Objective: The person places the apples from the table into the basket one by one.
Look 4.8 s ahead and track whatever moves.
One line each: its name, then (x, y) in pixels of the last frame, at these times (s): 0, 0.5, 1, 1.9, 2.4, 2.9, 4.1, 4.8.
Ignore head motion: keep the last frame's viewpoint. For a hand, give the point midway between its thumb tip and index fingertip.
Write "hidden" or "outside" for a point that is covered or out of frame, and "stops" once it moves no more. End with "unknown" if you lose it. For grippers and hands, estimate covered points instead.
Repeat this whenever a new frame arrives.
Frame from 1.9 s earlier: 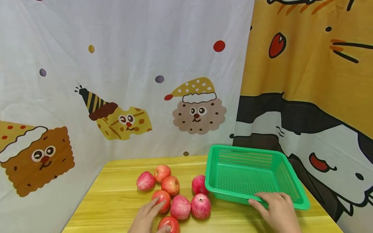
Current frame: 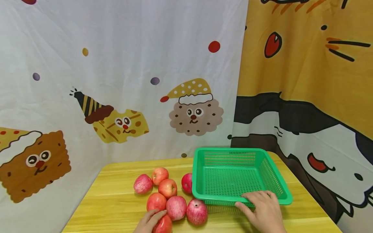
red apple: (163, 225) (169, 193) (207, 178) (219, 191) (237, 193) stops
left hand: (170, 224) (175, 193) (214, 179) (224, 185) (236, 194) (232, 216) (227, 223) (217, 226)

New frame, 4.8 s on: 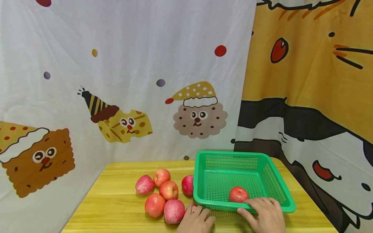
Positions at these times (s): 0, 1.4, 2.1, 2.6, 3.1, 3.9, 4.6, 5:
dark pink striped apple: (191, 213) (204, 225) (204, 226) (204, 226) (204, 226) (209, 220) (213, 184) (222, 181)
left hand: (218, 230) (214, 227) (214, 227) (214, 227) (213, 227) (217, 219) (221, 181) (229, 178)

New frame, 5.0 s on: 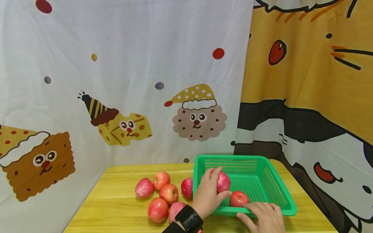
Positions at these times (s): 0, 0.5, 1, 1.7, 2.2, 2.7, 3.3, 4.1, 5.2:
dark pink striped apple: (221, 183) (221, 188) (220, 191) (220, 194) (219, 196) (216, 199) stops
left hand: (228, 180) (229, 186) (229, 191) (230, 193) (226, 190) (193, 210) (188, 218) (193, 220) (190, 216)

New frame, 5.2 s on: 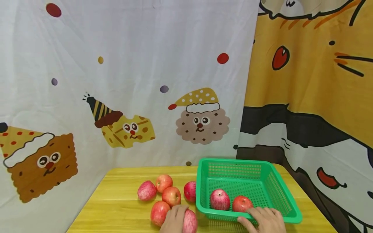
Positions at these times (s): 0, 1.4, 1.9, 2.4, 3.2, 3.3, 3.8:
pale pink apple: (187, 221) (212, 185) (214, 187) (214, 187) (215, 182) stops
left hand: (194, 219) (217, 184) (217, 186) (217, 186) (216, 176) (212, 174) (195, 195)

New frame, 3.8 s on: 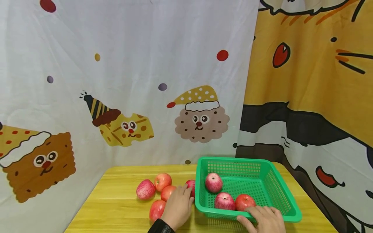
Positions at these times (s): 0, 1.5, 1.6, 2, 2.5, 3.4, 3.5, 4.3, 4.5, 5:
red apple: (159, 212) hidden (167, 214) (200, 185) (213, 193) (217, 194) stops

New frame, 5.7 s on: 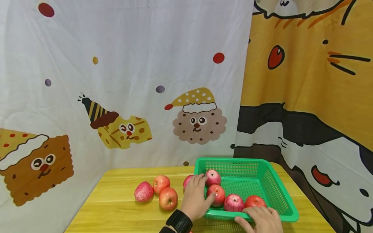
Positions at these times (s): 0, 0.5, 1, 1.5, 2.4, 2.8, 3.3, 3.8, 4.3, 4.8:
red-orange apple: (168, 199) (168, 199) (172, 201) (177, 209) (207, 186) (211, 189) (210, 190) (211, 196) (214, 202) (213, 202)
left hand: (211, 185) (169, 179) (174, 190) (184, 210) (214, 186) (218, 190) (218, 192) (219, 195) stops

